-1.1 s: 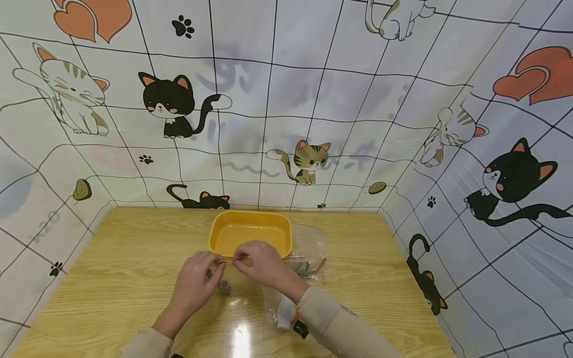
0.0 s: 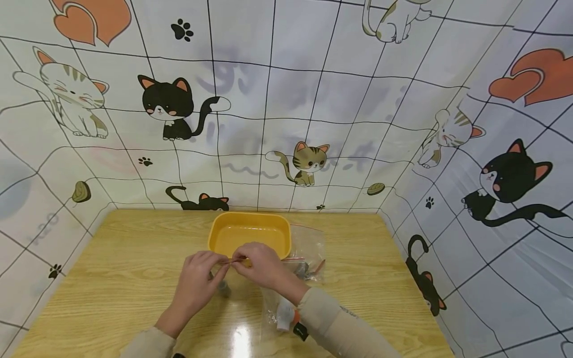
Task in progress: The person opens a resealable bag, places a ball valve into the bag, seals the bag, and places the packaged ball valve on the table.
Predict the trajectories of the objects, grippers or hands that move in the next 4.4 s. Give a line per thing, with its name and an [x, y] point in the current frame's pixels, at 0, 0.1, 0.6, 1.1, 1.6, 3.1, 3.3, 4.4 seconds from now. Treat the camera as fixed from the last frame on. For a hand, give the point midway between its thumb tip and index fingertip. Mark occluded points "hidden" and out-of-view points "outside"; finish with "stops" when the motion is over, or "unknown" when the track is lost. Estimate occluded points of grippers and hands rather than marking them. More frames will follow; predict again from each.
left hand: [232, 265] [234, 265] [232, 265] [235, 264] [236, 265] [237, 263] [235, 264] [224, 283]
right hand: [235, 264] [234, 264] [238, 263] [239, 263] [241, 263] [241, 273] [239, 275] [233, 277]

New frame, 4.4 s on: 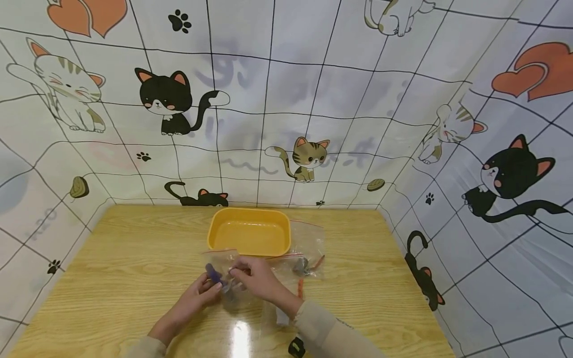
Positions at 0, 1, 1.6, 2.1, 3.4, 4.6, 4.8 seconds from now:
zip bag with blue-handled steel ball valve: [222, 278] [214, 298] stops
zip bag with red-handled metal ball valve: [305, 253] [305, 253] [305, 253] [305, 253] [310, 249] [323, 245] [326, 242]
left hand: [224, 279] [208, 296] [200, 281] [245, 263] [324, 267] [311, 254] [313, 257]
right hand: [233, 273] [253, 267] [289, 253] [301, 241] [326, 252] [335, 239] [341, 236]

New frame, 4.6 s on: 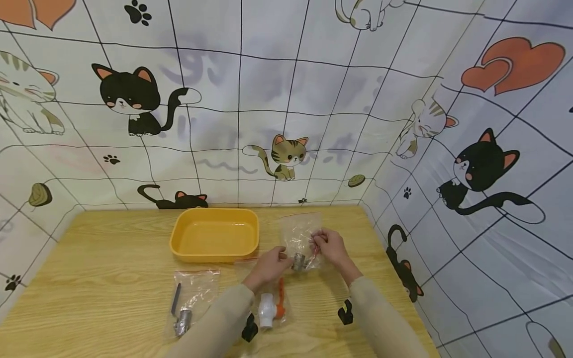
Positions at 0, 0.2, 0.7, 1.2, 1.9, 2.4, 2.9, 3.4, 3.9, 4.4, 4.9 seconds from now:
zip bag with orange-handled white plastic ball valve: [267, 297] [267, 297] [267, 297] [267, 297] [267, 297] [267, 297] [263, 292] [265, 293] [271, 288] stops
zip bag with red-handled metal ball valve: [303, 245] [306, 241] [308, 262] [319, 282] stops
left hand: [292, 253] [294, 256] [304, 286] [311, 306] [298, 287] [249, 287] [252, 304] [259, 301] [267, 294] [265, 295] [240, 279]
right hand: [317, 237] [322, 234] [325, 251] [337, 275] [347, 267] [298, 260] [287, 279] [289, 285] [297, 280] [299, 279] [286, 265]

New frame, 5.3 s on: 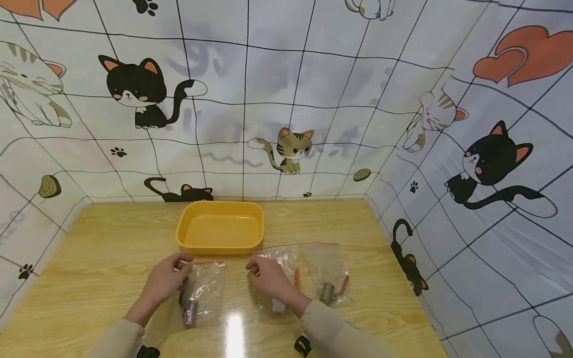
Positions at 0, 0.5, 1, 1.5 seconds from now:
zip bag with blue-handled steel ball valve: [199, 295] [199, 295] [200, 295] [215, 293]
left hand: [196, 264] [185, 288] [185, 291] [202, 288]
right hand: [253, 272] [229, 288] [223, 290] [236, 284]

